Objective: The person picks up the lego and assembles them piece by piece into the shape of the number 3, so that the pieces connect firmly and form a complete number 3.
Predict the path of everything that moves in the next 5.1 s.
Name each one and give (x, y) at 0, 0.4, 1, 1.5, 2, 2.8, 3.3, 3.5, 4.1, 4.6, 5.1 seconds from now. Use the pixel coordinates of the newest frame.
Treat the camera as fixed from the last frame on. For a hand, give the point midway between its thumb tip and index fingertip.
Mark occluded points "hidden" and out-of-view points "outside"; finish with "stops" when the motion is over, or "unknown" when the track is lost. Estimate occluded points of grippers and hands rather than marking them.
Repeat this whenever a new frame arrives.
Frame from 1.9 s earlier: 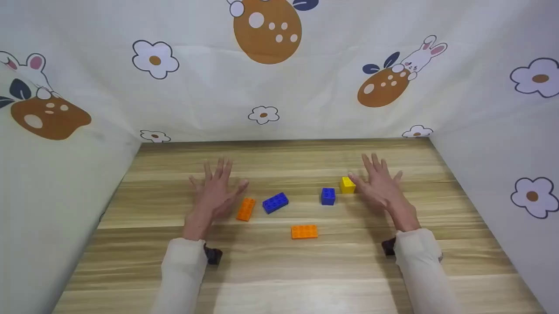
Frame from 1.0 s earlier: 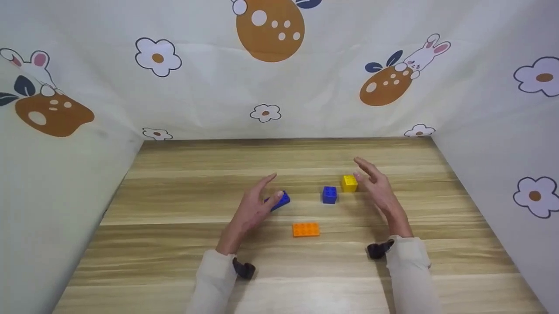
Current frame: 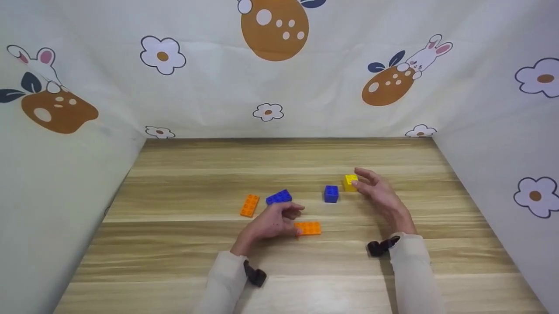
yellow square lego brick: (350, 182) (350, 182) (351, 182) (348, 182) (343, 175) (328, 185) (320, 204) (322, 207) (318, 220) stops
right hand: (350, 178) (350, 182) (348, 182) (347, 181) (341, 175) (325, 185) (318, 205) (321, 210) (316, 223) stops

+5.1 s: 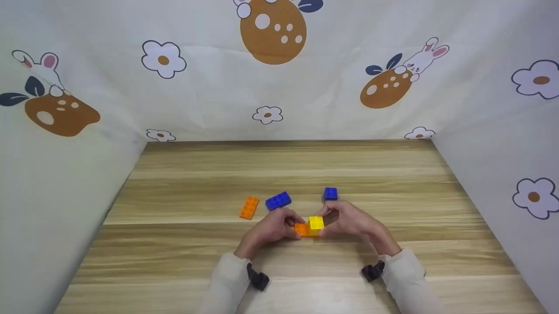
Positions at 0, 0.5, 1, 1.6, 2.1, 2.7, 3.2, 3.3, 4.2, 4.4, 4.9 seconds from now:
long blue lego brick: (278, 201) (278, 201) (278, 201) (278, 201) (278, 201) (278, 201) (278, 201) (278, 201) (279, 200) (283, 199) (290, 196)
left hand: (300, 232) (300, 232) (300, 233) (300, 233) (300, 233) (294, 220) (273, 201) (272, 200) (271, 203) (274, 201) (280, 199)

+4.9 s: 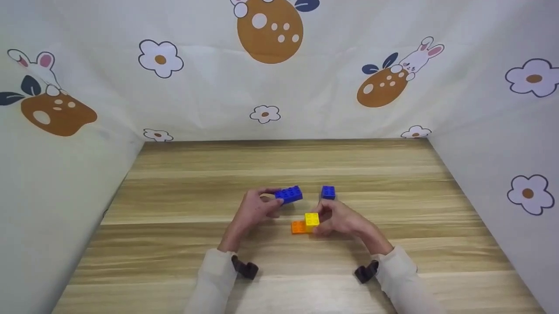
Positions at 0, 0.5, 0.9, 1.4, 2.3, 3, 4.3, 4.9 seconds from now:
long blue lego brick: (288, 194) (302, 204) (305, 212) stops
left hand: (278, 198) (293, 206) (295, 215) (296, 221) (300, 219) (299, 220) (299, 218) (294, 218)

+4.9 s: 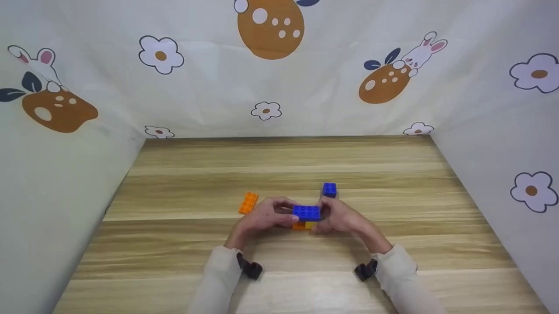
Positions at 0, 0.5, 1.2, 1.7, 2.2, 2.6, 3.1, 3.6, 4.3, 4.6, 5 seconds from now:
blue square lego brick: (329, 190) (329, 190) (329, 190) (329, 190) (328, 191) (331, 189) (327, 182) (321, 185) (318, 196) (315, 202) (315, 203)
right hand: (311, 225) (310, 220) (330, 176) (332, 182) (327, 191) (328, 190) (324, 184) (317, 186) (315, 198) (312, 204) (312, 206)

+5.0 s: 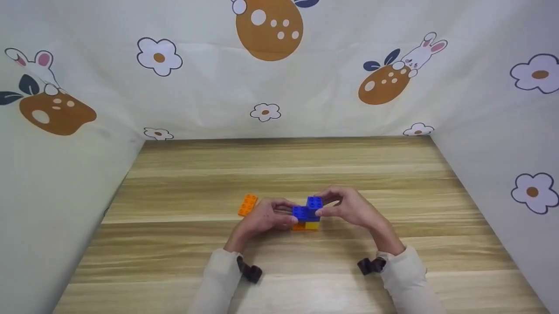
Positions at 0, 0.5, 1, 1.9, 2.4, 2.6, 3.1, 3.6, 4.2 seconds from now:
flat orange lego plate: (247, 205) (247, 205) (247, 205) (247, 205) (247, 205) (247, 205) (249, 204) (255, 197) (280, 192)
left hand: (295, 216) (295, 217) (294, 217) (241, 193) (240, 206) (242, 208) (243, 211) (249, 206) (273, 198)

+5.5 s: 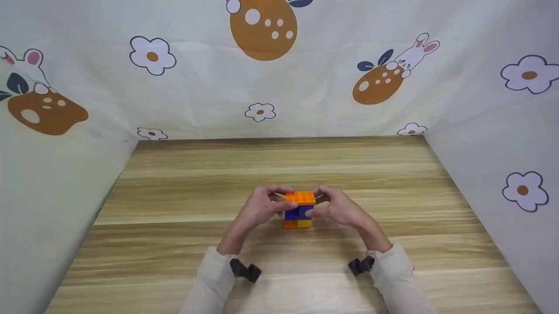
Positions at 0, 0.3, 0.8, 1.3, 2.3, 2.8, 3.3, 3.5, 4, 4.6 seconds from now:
yellow square lego brick: (304, 223) (304, 223) (304, 223) (304, 223) (304, 223) (304, 223) (304, 224) (305, 219) (305, 211) (307, 208)
long blue lego brick: (297, 215) (297, 215) (297, 215) (297, 215) (297, 215) (297, 215) (296, 217) (298, 211) (300, 198) (298, 194)
blue square lego brick: (306, 210) (306, 210) (306, 210) (305, 209) (305, 211) (304, 211) (305, 212) (307, 204) (308, 186) (304, 182)
flat orange lego plate: (300, 198) (299, 198) (299, 199) (298, 198) (298, 199) (298, 199) (298, 200) (300, 192) (302, 174) (297, 172)
left hand: (293, 200) (292, 199) (292, 200) (292, 199) (293, 200) (293, 201) (292, 201) (290, 193) (289, 187) (284, 186)
right hand: (303, 209) (303, 209) (303, 209) (302, 208) (303, 209) (302, 210) (302, 212) (303, 205) (308, 189) (305, 189)

